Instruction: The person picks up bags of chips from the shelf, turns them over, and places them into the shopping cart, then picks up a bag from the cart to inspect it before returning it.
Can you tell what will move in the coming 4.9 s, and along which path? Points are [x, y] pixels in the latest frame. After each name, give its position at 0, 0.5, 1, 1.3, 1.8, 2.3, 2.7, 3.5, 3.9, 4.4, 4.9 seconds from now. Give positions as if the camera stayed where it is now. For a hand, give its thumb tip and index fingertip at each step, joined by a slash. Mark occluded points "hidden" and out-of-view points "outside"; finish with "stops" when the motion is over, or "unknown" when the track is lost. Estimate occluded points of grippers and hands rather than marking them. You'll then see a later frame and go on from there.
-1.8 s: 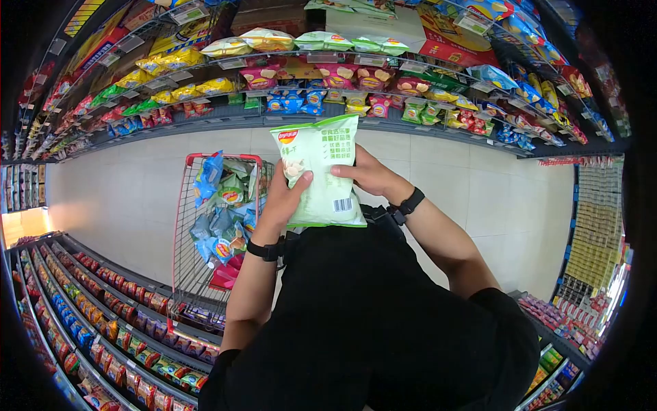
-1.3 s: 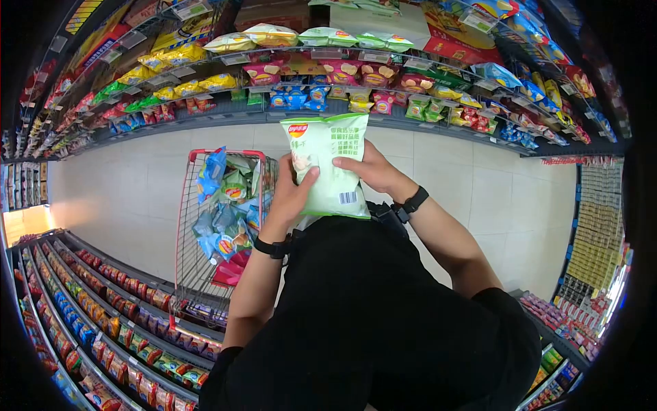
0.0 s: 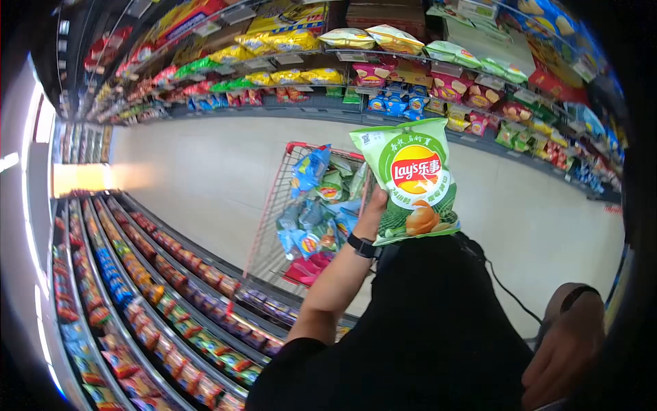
light green Lay's chip bag: hidden hidden [434, 185] [466, 196] [530, 153] [556, 87] [532, 81] [543, 87] stops
light green Lay's chip bag: hidden hidden hidden hidden hidden [347, 264] [347, 264] [347, 264] [347, 264] [334, 250] [338, 259]

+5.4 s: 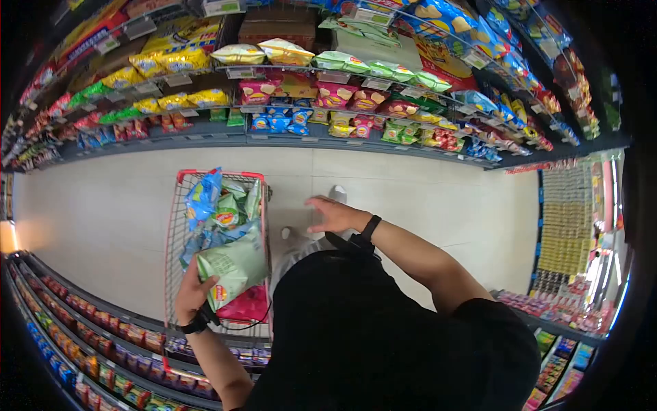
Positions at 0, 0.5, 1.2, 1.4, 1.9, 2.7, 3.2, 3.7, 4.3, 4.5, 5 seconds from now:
light green Lay's chip bag: [234, 265] [313, 234] [334, 92] [360, 50] [404, 52] hidden hidden hidden hidden hidden hidden
left hand: [217, 279]/[208, 253] [288, 229]/[288, 194] [246, 153]/[253, 152] [261, 155]/[264, 154] [281, 150]/[284, 151] [305, 134]/[305, 137] [306, 136]/[306, 140] [282, 162]/[282, 161] [242, 258]/[244, 259] [237, 273]/[242, 275] [229, 272]/[235, 278]
right hand: [311, 229]/[308, 207] [347, 244]/[330, 215] [359, 113]/[349, 108] [382, 62]/[373, 66] [420, 49]/[413, 52] [418, 39]/[411, 38] [411, 35]/[407, 37] [411, 46]/[412, 50] [350, 108]/[359, 111] [338, 124]/[346, 126] [328, 165]/[332, 167]

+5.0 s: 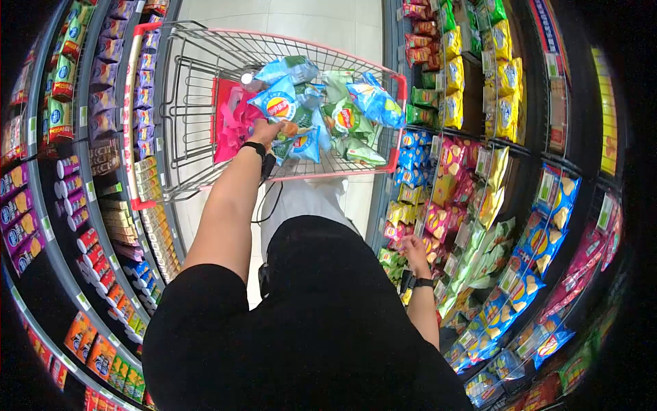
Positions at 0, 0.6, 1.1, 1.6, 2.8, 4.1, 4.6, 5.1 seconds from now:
light blue Lay's chip bag: [277, 106] [279, 106] [273, 102] [427, 268] [407, 326] [414, 344] [409, 342] [406, 339]
left hand: [283, 121]/[271, 124] [291, 121]/[279, 119] [283, 123]/[276, 113] [407, 275]/[419, 247] [394, 319]/[400, 305] [404, 330]/[424, 314] [400, 347]/[409, 334] [395, 339]/[412, 327]
right hand: [404, 239]/[402, 241] [383, 260]/[381, 262] [372, 250]/[370, 250] [383, 300]/[379, 295] [401, 330]/[405, 318] [403, 349]/[415, 334] [406, 361]/[425, 347] [398, 346]/[413, 337]

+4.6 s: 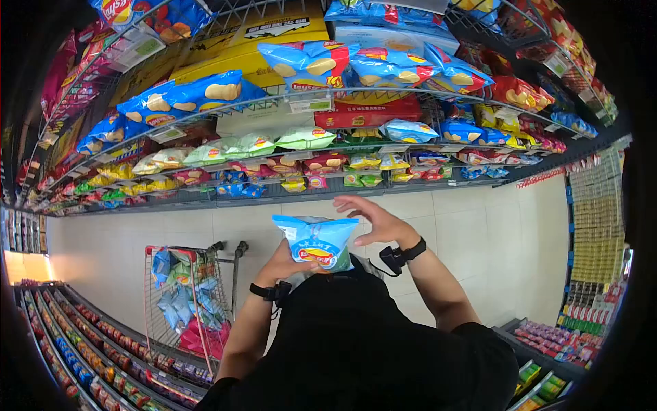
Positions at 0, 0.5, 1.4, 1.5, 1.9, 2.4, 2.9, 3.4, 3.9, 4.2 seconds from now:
light blue Lay's chip bag: [315, 242] [330, 236] [358, 126] [357, 128] [356, 133] stops
left hand: [318, 264]/[316, 234] [332, 253]/[315, 222] [320, 265]/[315, 252] [320, 266]/[316, 252] [315, 268]/[311, 258] [290, 273]/[287, 262] [246, 283]/[243, 271] [209, 317]/[207, 311] [199, 326]/[199, 325] [189, 324]/[191, 325]
right hand: [354, 246]/[339, 199] [344, 247]/[332, 217] [376, 142]/[377, 118] [375, 140]/[373, 121] [370, 143]/[367, 125] [311, 219]/[311, 200] [244, 271]/[241, 258] [194, 301]/[181, 289] [138, 278]/[146, 266] [143, 272]/[159, 273]

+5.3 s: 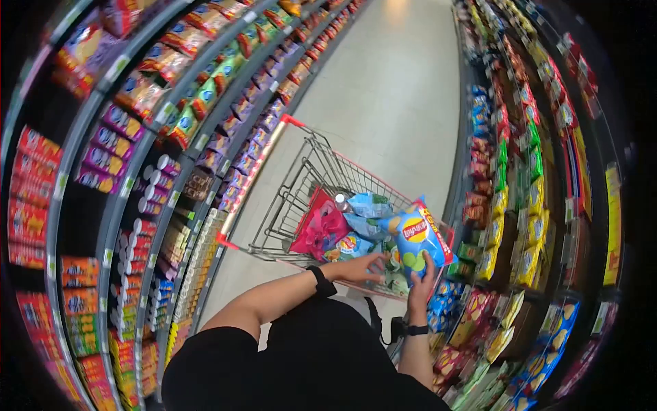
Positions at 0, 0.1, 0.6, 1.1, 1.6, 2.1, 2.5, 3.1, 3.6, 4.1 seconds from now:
blue lime Lay's chip bag with red stripe: [417, 238] [407, 243] [390, 288] [379, 337] [323, 382] [321, 402] [365, 404] outside outside hidden
left hand: [382, 279]/[386, 260] [380, 264]/[383, 250] [392, 294]/[402, 280] [365, 356]/[391, 340] [304, 392]/[330, 386] [296, 401]/[311, 397] [348, 406]/[360, 403] outside outside outside
right hand: [412, 272]/[425, 252] [394, 277]/[410, 257] [362, 335]/[368, 328] [370, 358]/[397, 370] [313, 402]/[330, 402] outside outside outside outside unknown

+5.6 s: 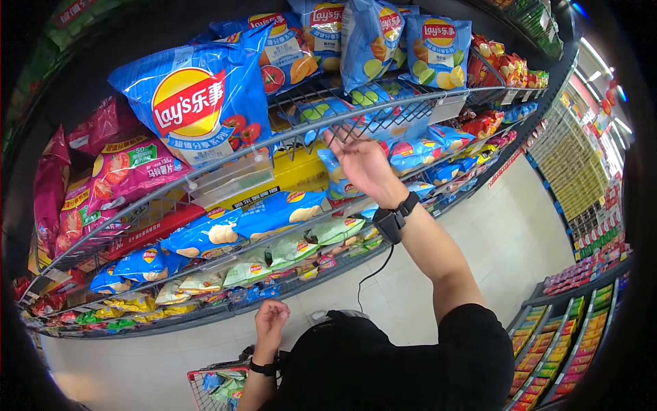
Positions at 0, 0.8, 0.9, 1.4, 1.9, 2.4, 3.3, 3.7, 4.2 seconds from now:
blue lime Lay's chip bag with red stripe: [326, 116] [316, 134] hidden hidden hidden hidden hidden hidden hidden
left hand: [286, 312]/[283, 308] [292, 311]/[288, 304] [290, 312]/[285, 304] [269, 354]/[264, 350] outside/[239, 409] outside outside outside outside
right hand: [346, 146]/[342, 125] [385, 193]/[361, 165] [375, 213]/[360, 182] [247, 329]/[252, 329] outside outside [278, 368]/[283, 366] outside/[256, 407] outside/[339, 403]

